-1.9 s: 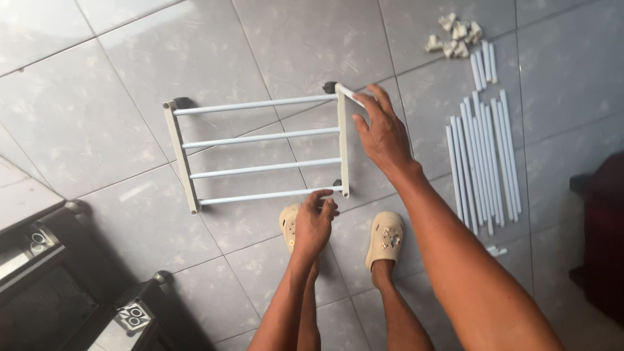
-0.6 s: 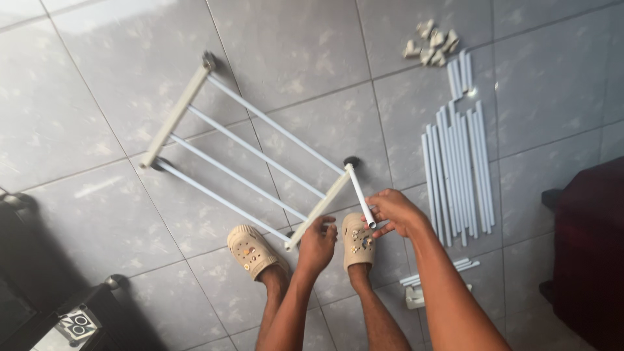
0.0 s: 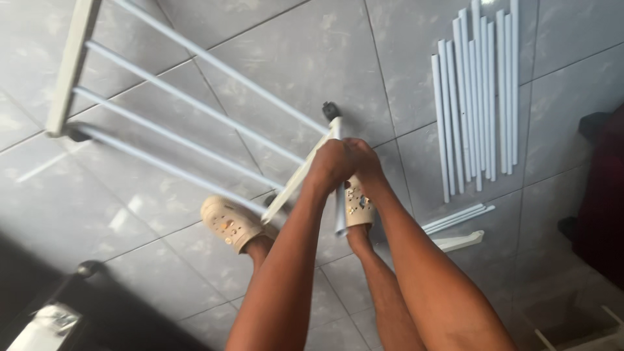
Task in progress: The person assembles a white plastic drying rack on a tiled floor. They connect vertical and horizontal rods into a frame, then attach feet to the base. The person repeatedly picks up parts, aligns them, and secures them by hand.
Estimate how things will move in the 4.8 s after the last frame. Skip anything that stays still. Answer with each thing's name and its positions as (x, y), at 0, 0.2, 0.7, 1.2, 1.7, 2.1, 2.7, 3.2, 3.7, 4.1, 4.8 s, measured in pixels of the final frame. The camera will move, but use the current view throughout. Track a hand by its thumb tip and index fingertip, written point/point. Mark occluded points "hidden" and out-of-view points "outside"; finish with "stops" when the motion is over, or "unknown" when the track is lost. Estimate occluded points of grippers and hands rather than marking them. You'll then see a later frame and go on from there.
short white rod: (339, 180) (334, 217) outside outside outside outside outside outside outside outside outside
cream side bracket with casters: (73, 54) (80, 63) (3, 52) outside outside outside outside outside outside (36, 81) (61, 75)
cream side bracket with casters: (300, 174) (338, 167) (317, 234) outside outside outside outside outside outside outside outside
long pale blue rod: (219, 65) (226, 70) (151, 89) (25, 220) outside outside outside outside outside outside outside
long pale blue rod: (195, 102) (216, 114) (157, 142) (82, 253) outside outside outside (46, 262) (31, 304) (61, 287) (86, 279)
long pale blue rod: (180, 139) (206, 148) (181, 166) (181, 248) hidden hidden hidden hidden hidden hidden hidden
long pale blue rod: (171, 169) (208, 170) (210, 173) (235, 243) hidden hidden hidden hidden hidden hidden hidden
left hand: (355, 158)/(349, 167) (356, 187)/(347, 184) (252, 329)/(237, 293) outside outside unknown
right hand: (347, 150)/(340, 149) (375, 140)/(354, 129) (335, 214)/(295, 201) outside unknown

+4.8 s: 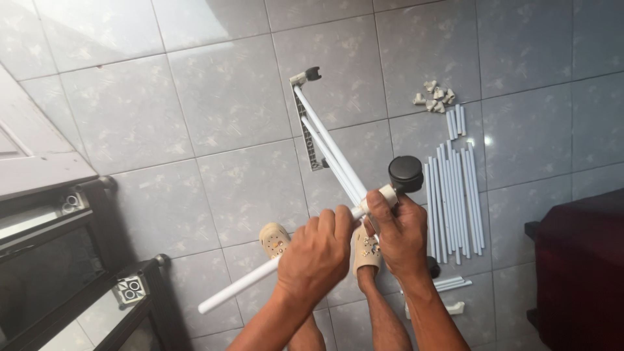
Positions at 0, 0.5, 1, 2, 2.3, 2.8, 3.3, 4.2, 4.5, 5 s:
short white rod: (281, 261) (303, 298) (296, 287) (334, 223) (346, 214) (397, 216) (443, 259) (438, 270) stops
cream side bracket with casters: (305, 125) (265, 117) (254, 132) (236, 154) (225, 159) (240, 167) stops
cream side bracket with casters: (392, 234) (397, 225) (380, 209) (368, 178) (361, 179) stops
long pale blue rod: (332, 146) (323, 137) (326, 131) (305, 137) (297, 138) (306, 141) stops
long pale blue rod: (336, 170) (325, 165) (318, 162) (301, 163) (293, 165) (303, 165) stops
long pale blue rod: hidden (333, 190) (316, 189) (298, 186) (291, 191) (300, 189) stops
long pale blue rod: hidden (339, 205) (310, 213) (292, 209) (285, 217) (296, 211) stops
left hand: (357, 226)/(341, 225) (351, 246)/(354, 274) (314, 235)/(321, 251) (351, 182)/(352, 194) (352, 181)/(355, 184) (405, 189)/(399, 187) (448, 248)/(443, 240) (403, 252)/(401, 250) (340, 238)/(340, 237) (248, 196)/(249, 195)
right hand: (374, 192)/(367, 203) (408, 185)/(389, 198) (412, 151)/(390, 164) (385, 140)/(365, 148) (374, 141)/(360, 152) (399, 224)/(392, 222) (439, 262)/(438, 265) (394, 253)/(395, 252) (341, 241)/(340, 242) (271, 187)/(274, 188)

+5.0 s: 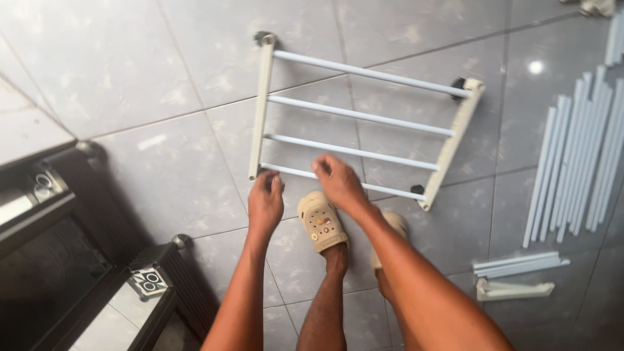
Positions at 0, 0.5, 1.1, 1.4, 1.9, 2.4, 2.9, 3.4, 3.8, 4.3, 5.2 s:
cream side bracket with casters: (261, 107) (264, 96) (260, 89) (259, 92) (257, 90) (251, 98) (252, 108) (254, 97) (254, 94) (241, 87) (209, 79)
cream side bracket with casters: (451, 146) (463, 130) (451, 129) (451, 119) (442, 125) (448, 112) (439, 128) (424, 126) (426, 125) (397, 119) (412, 119)
long pale blue rod: (371, 74) (374, 70) (368, 65) (366, 62) (361, 68) (361, 51) (360, 77) (354, 75) (358, 78) (338, 73) (353, 82)
long pale blue rod: (361, 116) (363, 114) (355, 110) (353, 107) (351, 112) (355, 111) (350, 116) (346, 113) (347, 112) (329, 108) (345, 120)
long pale blue rod: (351, 152) (353, 153) (347, 148) (347, 144) (345, 149) (350, 147) (339, 148) (330, 146) (334, 141) (313, 136) (335, 150)
long pale blue rod: (343, 181) (341, 183) (335, 178) (337, 173) (332, 177) (344, 176) (328, 175) (323, 172) (323, 164) (305, 159) (327, 175)
left hand: (277, 177)/(276, 173) (256, 91)/(252, 83) (253, 79)/(265, 86) (251, 83)/(263, 89) (249, 85)/(261, 86) (245, 80)/(256, 93) (252, 92)/(253, 100) (254, 51)/(256, 63) (252, 47)/(256, 65) (240, 48)/(243, 54) (213, 42)/(215, 37)
right hand: (314, 164)/(316, 164) (271, 99)/(278, 98) (266, 94)/(273, 94) (258, 95)/(264, 90) (262, 93)/(269, 104) (261, 117)/(267, 114) (278, 107)/(280, 99) (258, 64)/(270, 62) (262, 61)/(266, 58) (246, 58)/(253, 61) (273, 81)/(276, 83)

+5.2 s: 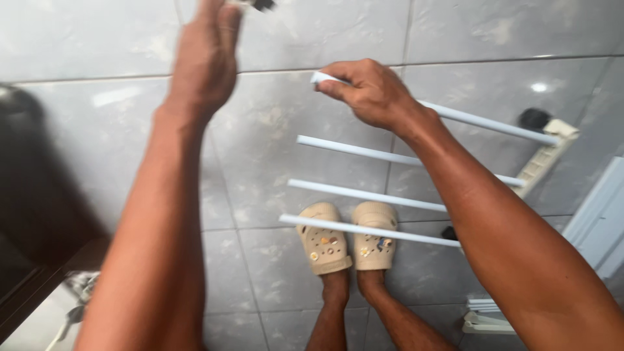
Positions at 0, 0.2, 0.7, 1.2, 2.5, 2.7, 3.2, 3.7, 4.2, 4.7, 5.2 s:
cream side bracket with casters: (219, 68) (245, 101) (246, 111) (233, 117) outside outside (455, 23) stops
cream side bracket with casters: (519, 187) (518, 191) (538, 197) (527, 198) outside outside outside outside hidden hidden hidden
long pale blue rod: (436, 109) (432, 114) (434, 114) (419, 110) (587, 157) (579, 140) (555, 105) outside hidden hidden hidden
long pale blue rod: (410, 161) (407, 163) (415, 162) (400, 158) (514, 195) (509, 181) (494, 154) (618, 156) hidden hidden hidden
long pale blue rod: (388, 199) (385, 199) (398, 202) (382, 199) (464, 226) (459, 215) (454, 191) (547, 239) hidden hidden hidden
long pale blue rod: (371, 231) (369, 231) (378, 240) (368, 237) (424, 251) (419, 240) (423, 218) (500, 294) hidden hidden hidden
left hand: (235, 9)/outside (257, 41)/(251, 50) (269, 44)/(256, 44) (237, 62)/(228, 66) outside outside outside unknown
right hand: (318, 86)/(317, 85) (312, 88)/(315, 80) (353, 113)/(360, 78) (488, 193)/(542, 176) (597, 294)/(600, 282) (596, 271)/(599, 258) (595, 228)/(594, 217) outside outside unknown

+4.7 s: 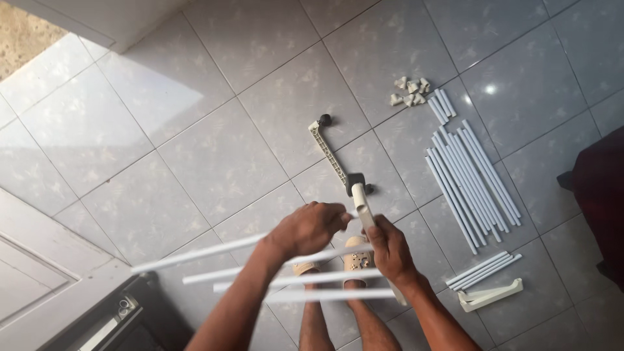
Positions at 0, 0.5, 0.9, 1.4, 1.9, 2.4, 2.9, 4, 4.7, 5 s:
cream side bracket with casters: (380, 246) (427, 251) (413, 259) (431, 255) (414, 249) (400, 236) (403, 238) (503, 264) (468, 220) (460, 218)
long pale blue rod: (244, 242) (230, 238) (285, 208) (262, 272) (274, 250) (277, 234) (302, 264) (410, 174) (416, 184) (415, 182)
long pale blue rod: (278, 262) (305, 239) (276, 246) (269, 277) (282, 260) (278, 247) (308, 274) (398, 177) (408, 185) (407, 181)
long pale blue rod: (297, 281) (313, 271) (284, 282) (283, 301) (275, 286) (254, 281) (280, 299) (387, 242) (389, 197) (385, 196)
long pale blue rod: (314, 294) (318, 301) (290, 316) (306, 326) (294, 320) (286, 321) (304, 346) (379, 272) (381, 215) (377, 213)
left hand: (347, 217)/(336, 226) (342, 248)/(333, 230) (365, 255)/(369, 244) (339, 261)/(333, 259) (362, 289)/(359, 270) (345, 284)/(354, 265) (366, 289)/(365, 275) (387, 144)/(386, 151) (393, 153)/(387, 159) (392, 154)/(386, 158)
right hand: (371, 226)/(366, 233) (433, 220)/(414, 235) (417, 221)/(392, 233) (432, 236)/(408, 250) (413, 211)/(391, 233) (397, 243)/(377, 248) (405, 260)/(386, 271) (491, 283)/(467, 283) (461, 232)/(441, 232) (454, 230)/(434, 230)

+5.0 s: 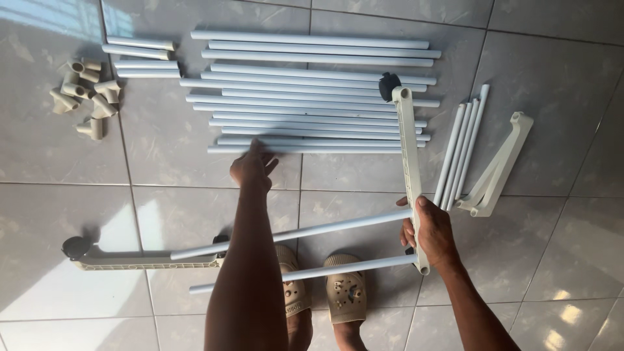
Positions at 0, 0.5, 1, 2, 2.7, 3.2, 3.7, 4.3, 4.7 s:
cream side bracket with casters: (412, 180) (448, 221) outside outside outside outside outside outside outside
long pale blue rod: (320, 142) (391, 197) stops
long pale blue rod: (312, 150) (378, 200) stops
long pale blue rod: (292, 234) (280, 277) outside outside outside outside outside outside outside
long pale blue rod: (302, 275) (292, 335) outside outside outside outside outside outside outside
left hand: (257, 141)/(261, 146) (331, 279)/(336, 265) outside outside outside outside outside outside outside
right hand: (423, 194)/(398, 207) (458, 241)/(423, 246) outside outside outside outside outside outside outside

